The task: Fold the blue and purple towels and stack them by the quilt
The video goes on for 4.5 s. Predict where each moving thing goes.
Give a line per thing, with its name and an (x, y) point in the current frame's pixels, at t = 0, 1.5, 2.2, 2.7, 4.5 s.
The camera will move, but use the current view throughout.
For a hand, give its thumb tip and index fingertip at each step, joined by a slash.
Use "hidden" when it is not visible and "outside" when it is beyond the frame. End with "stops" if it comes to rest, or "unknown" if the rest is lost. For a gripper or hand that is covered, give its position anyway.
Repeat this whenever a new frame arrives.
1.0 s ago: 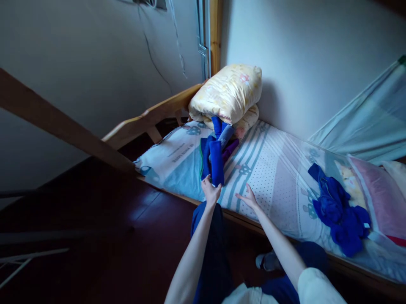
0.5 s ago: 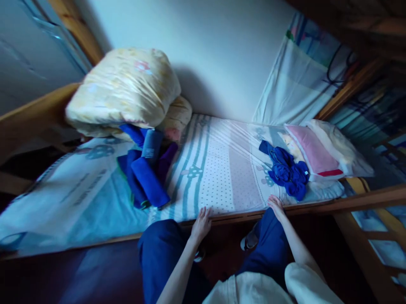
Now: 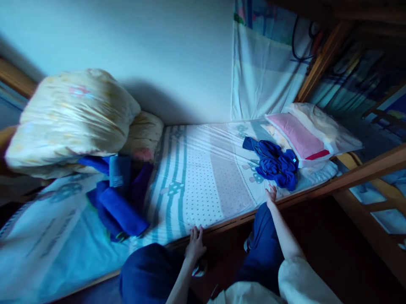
blue towel: (274, 173) (242, 216) (235, 254) (235, 255) (216, 292)
left hand: (200, 248)/(200, 227) (224, 252)/(222, 235) (227, 259)/(232, 249) (232, 258)/(237, 252) outside
right hand: (265, 188)/(267, 183) (233, 247)/(230, 238) (232, 257)/(231, 252) (233, 261)/(231, 254) (323, 225)/(312, 216)

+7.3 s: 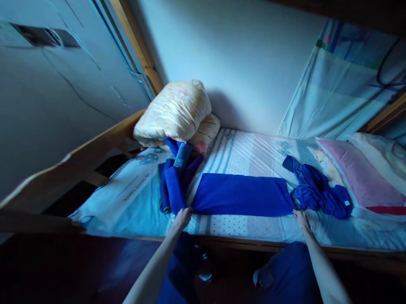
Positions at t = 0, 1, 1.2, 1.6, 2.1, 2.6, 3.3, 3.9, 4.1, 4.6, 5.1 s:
pile of crumpled blue towels: (317, 190) (317, 190) (317, 190) (313, 183) (301, 178) stops
left hand: (189, 212)/(195, 209) (234, 213)/(234, 203) (233, 214)/(233, 202) (233, 213)/(233, 202) (234, 213)/(233, 202) (234, 213)/(234, 202) (234, 213)/(234, 202) (233, 214)/(234, 202) (234, 213)/(234, 202) (216, 207)/(221, 198) (207, 202)/(206, 192)

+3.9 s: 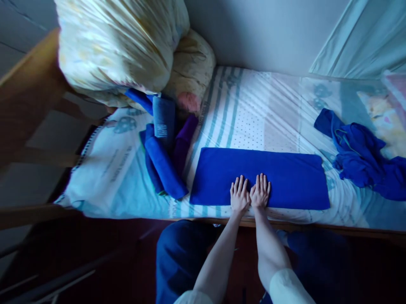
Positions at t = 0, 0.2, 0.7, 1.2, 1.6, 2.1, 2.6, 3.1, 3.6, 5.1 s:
left hand: (246, 191)/(247, 178) (247, 190)/(248, 177) (225, 184)/(230, 173) (213, 178)/(210, 166) (261, 179)/(264, 168) (212, 155)/(208, 144) (235, 184)/(237, 171) stops
right hand: (256, 186)/(257, 173) (256, 186)/(257, 174) (255, 186)/(257, 173) (255, 185)/(257, 174) (254, 185)/(255, 174) (255, 186)/(257, 174) (255, 186)/(257, 174) (253, 186)/(254, 174) (289, 167)/(292, 157) (255, 201)/(257, 210)

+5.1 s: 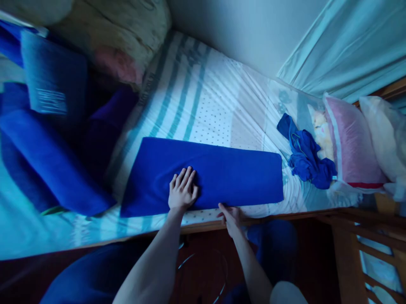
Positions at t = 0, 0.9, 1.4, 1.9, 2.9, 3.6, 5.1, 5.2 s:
blue towel: (208, 177) (208, 177) (217, 178) (221, 177) outside hidden (228, 183) (224, 188)
left hand: (195, 185)/(195, 169) (212, 178)/(217, 171) (228, 150)/(230, 149) (232, 149)/(229, 149) unknown

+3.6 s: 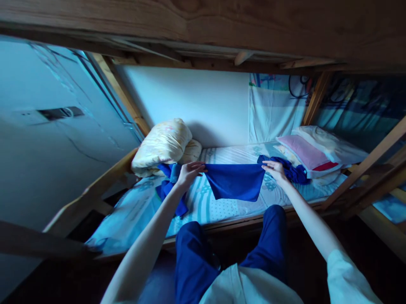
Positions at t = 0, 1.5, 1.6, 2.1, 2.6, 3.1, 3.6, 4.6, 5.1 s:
blue towel: (235, 181) (232, 192) (232, 198) (233, 199) (233, 201) (232, 202) (232, 202) (232, 201) (231, 199)
left hand: (207, 165)/(205, 162) (213, 204)/(214, 204) (215, 212)/(216, 211) (216, 216)/(215, 219) (214, 214)/(215, 215) (215, 193)/(216, 196) (215, 185)/(216, 186) (216, 183)/(215, 183) (223, 188)/(221, 183)
right hand: (260, 166)/(262, 163) (250, 201)/(247, 200) (250, 207)/(248, 205) (253, 211)/(250, 211) (251, 208)/(249, 208) (245, 194)/(244, 193) (245, 184)/(244, 184) (244, 181)/(245, 180) (236, 186)/(237, 180)

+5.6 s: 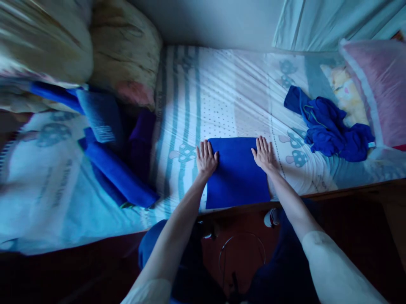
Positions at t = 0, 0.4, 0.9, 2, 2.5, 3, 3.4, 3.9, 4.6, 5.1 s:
blue towel: (237, 171) (237, 171) (239, 173) (239, 180) (239, 180) (238, 174) stops
left hand: (217, 154)/(208, 143) (213, 193)/(207, 182) (207, 203)/(208, 201) unknown
right hand: (251, 149)/(256, 138) (261, 178)/(263, 167) (270, 195)/(268, 194) (273, 202)/(275, 203) (271, 201)/(267, 195) (267, 191)/(266, 187) (266, 184)/(265, 182) (266, 182)/(265, 182) (268, 182)/(266, 181) (260, 195)/(254, 185)

